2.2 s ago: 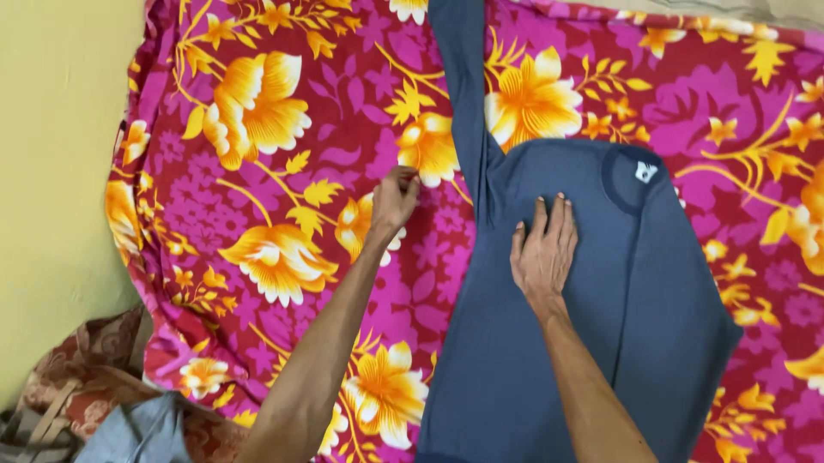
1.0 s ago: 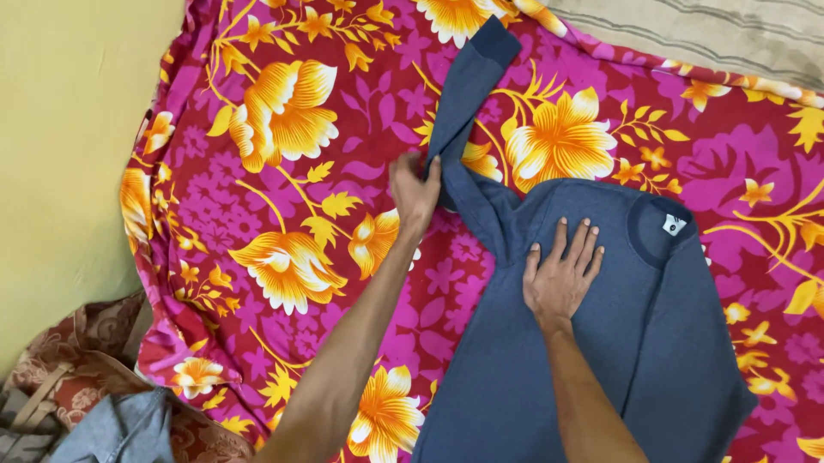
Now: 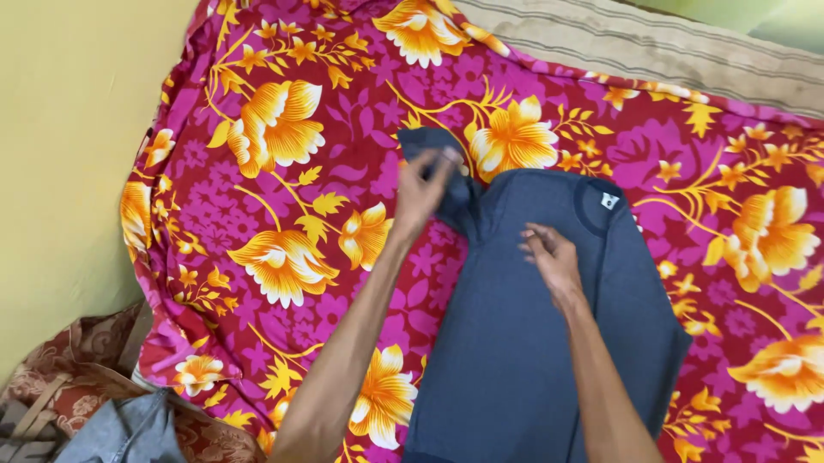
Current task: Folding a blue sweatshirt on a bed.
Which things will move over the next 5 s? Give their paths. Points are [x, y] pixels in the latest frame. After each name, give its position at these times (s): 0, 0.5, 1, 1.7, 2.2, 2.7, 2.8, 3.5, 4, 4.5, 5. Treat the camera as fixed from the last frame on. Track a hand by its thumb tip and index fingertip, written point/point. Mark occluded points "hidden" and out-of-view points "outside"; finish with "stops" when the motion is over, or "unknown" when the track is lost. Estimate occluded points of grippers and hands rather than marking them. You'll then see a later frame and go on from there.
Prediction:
blue sweatshirt: [534, 324] [529, 355] [538, 385] [545, 397] [540, 410] [548, 359] [550, 365] [546, 347] [537, 345] [540, 354] [535, 356]
left hand: [452, 157]/[455, 159] [470, 356]/[491, 350] [458, 390]/[467, 378] [441, 438]/[439, 433] outside outside/[395, 454] outside/[395, 455] [438, 408]/[421, 395] [426, 432]/[412, 418] [426, 444]/[412, 432] outside/[403, 455]
right hand: [529, 237]/[531, 223] [597, 369]/[563, 332] outside/[531, 432] outside outside [470, 427]/[472, 426] [478, 389]/[481, 390] [473, 255]/[482, 242] [459, 250]/[461, 236] [472, 261]/[464, 247] [463, 266]/[462, 245]

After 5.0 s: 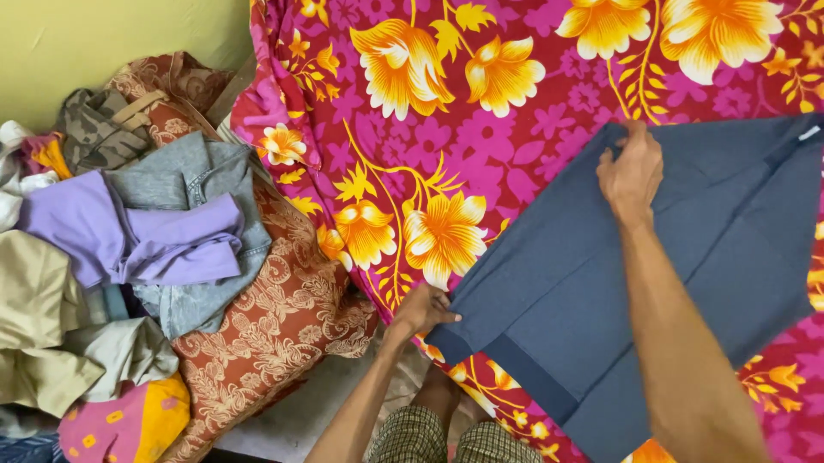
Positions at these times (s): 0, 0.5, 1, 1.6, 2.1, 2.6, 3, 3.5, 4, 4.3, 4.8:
blue sweatshirt: [637, 273] [646, 271] [640, 273] [616, 296] [619, 274] [645, 272] stops
left hand: [458, 321]/[448, 310] [447, 315]/[439, 304] [451, 315]/[434, 296] [557, 200]/[556, 213] [611, 129]/[610, 142] [636, 188]/[661, 153] [607, 194]/[635, 161] [554, 214]/[570, 186] [479, 276]/[495, 247] [461, 291]/[476, 262] [440, 302]/[443, 277]
right hand: [609, 152]/[624, 126] [510, 300]/[519, 311] [489, 327]/[489, 332] [600, 255]/[594, 263] [659, 213]/[658, 220] [698, 135]/[762, 135] [642, 172]/[686, 170] [569, 216]/[602, 204] [523, 282]/[557, 272] [493, 259]/[517, 239] [470, 325]/[506, 315]

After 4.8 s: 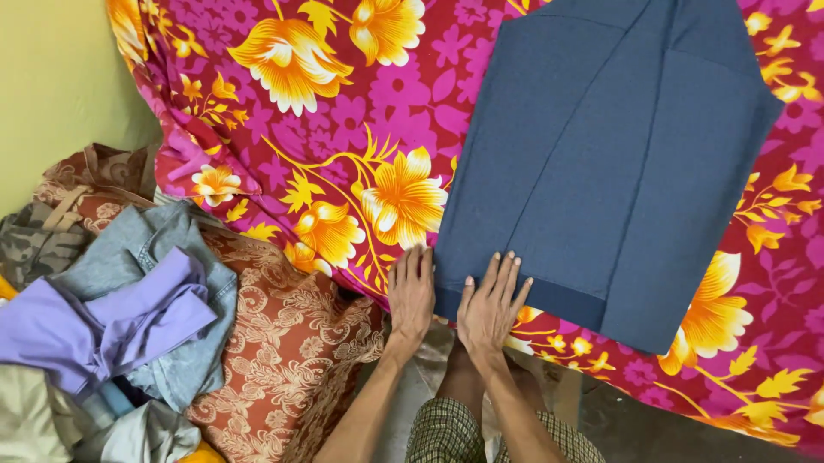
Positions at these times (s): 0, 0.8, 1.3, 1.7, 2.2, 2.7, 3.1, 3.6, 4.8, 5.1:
blue sweatshirt: [603, 148] [603, 148] [593, 165] [585, 165] [583, 170] [577, 166] [594, 156] stops
left hand: [432, 271]/[423, 248] [430, 279]/[420, 268] [441, 262]/[431, 262] [432, 282]/[422, 277] [428, 268]/[427, 277] [423, 276]/[412, 273] [419, 269]/[412, 252] [480, 233]/[474, 201] [529, 105]/[531, 66] [528, 75]/[521, 33]
right hand: [468, 279]/[496, 254] [454, 265]/[486, 236] [482, 268]/[494, 266] [463, 301]/[469, 304] [471, 282]/[476, 289] [473, 289]/[489, 284] [496, 279]/[511, 267] [478, 232]/[499, 200] [497, 119]/[525, 80] [540, 114]/[584, 85]

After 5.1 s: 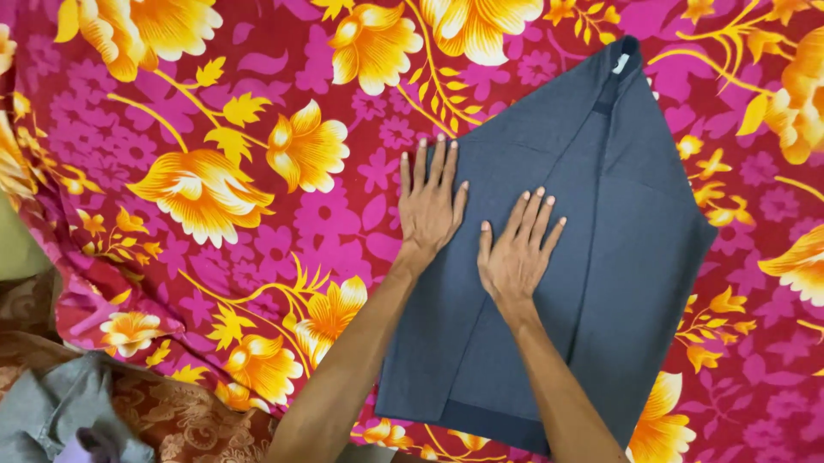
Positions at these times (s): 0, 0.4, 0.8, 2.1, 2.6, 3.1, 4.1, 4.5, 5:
blue sweatshirt: [543, 257] [543, 257] [543, 257] [513, 312] [505, 318] [504, 317] [532, 305] stops
left hand: [468, 184]/[456, 142] [492, 198]/[490, 157] [501, 187]/[498, 144] [495, 242]/[503, 226] [497, 269]/[475, 259] [452, 171]/[425, 164] [484, 173]/[460, 128] [521, 205]/[506, 160] [499, 187]/[469, 146]
right hand: [485, 224]/[527, 195] [492, 143]/[526, 105] [521, 105]/[558, 70] [593, 277]/[584, 257] [542, 300]/[546, 295] [647, 218]/[666, 222] [610, 224]/[677, 198] [574, 203]/[628, 172] [611, 231]/[673, 221]

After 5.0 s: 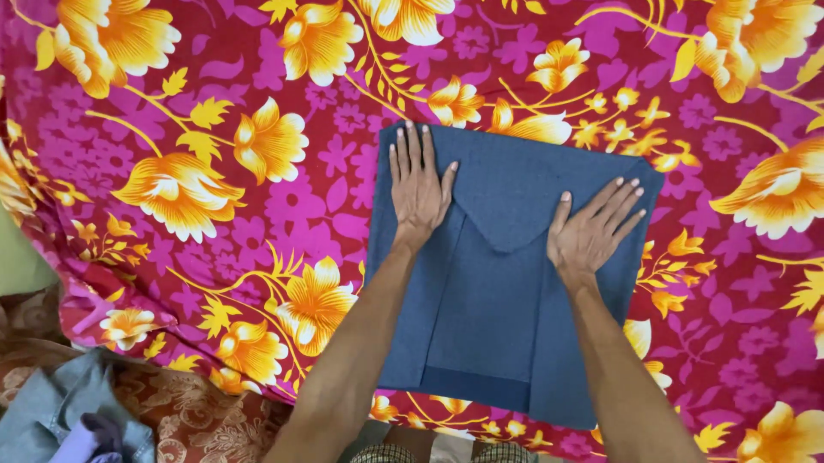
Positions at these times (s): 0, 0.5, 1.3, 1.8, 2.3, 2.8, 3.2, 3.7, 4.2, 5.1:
blue sweatshirt: [500, 270] [500, 270] [473, 275] [477, 289] [476, 308] [429, 305] [411, 291] [410, 275] [409, 285] [411, 273]
left hand: [457, 164]/[425, 129] [421, 321]/[400, 287] [520, 388]/[521, 367] [574, 419]/[542, 375] [538, 390]/[528, 377] [406, 364]/[394, 358] [380, 370]/[371, 369] [380, 368]/[360, 368] [387, 269]/[374, 263] [383, 176]/[365, 156]
right hand: [564, 194]/[620, 179] [550, 340]/[584, 320] [556, 381]/[572, 365] [598, 368]/[554, 370] [593, 334]/[571, 294] [562, 182]/[537, 160] [416, 144]/[423, 126] [397, 140]/[403, 117] [465, 165]/[481, 142] [513, 158]/[527, 149]

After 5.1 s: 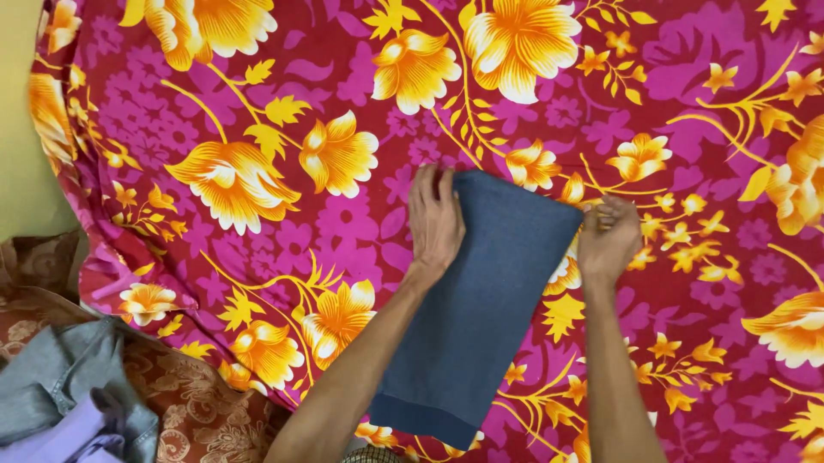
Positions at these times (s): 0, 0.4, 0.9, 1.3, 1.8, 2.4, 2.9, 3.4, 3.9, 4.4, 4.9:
blue sweatshirt: [474, 302] [474, 302] [474, 302] [474, 302] [474, 302] [474, 302] [461, 334] [476, 411] outside [519, 363] [508, 292]
left hand: [458, 193]/[447, 169] [497, 233]/[492, 189] [494, 252]/[489, 216] [418, 301]/[427, 270] [444, 344]/[440, 305] [395, 367]/[390, 344] [381, 388]/[394, 380] [351, 462]/[387, 423] outside [523, 240]/[508, 224] [517, 157]/[508, 156]
right hand: [590, 206]/[606, 202] [492, 231]/[529, 196] [499, 254]/[531, 231] [502, 336]/[541, 317] [435, 342]/[454, 306] [480, 417]/[509, 394] [482, 424]/[473, 404] outside/[558, 451] outside [664, 307]/[663, 327] [625, 203]/[616, 205]

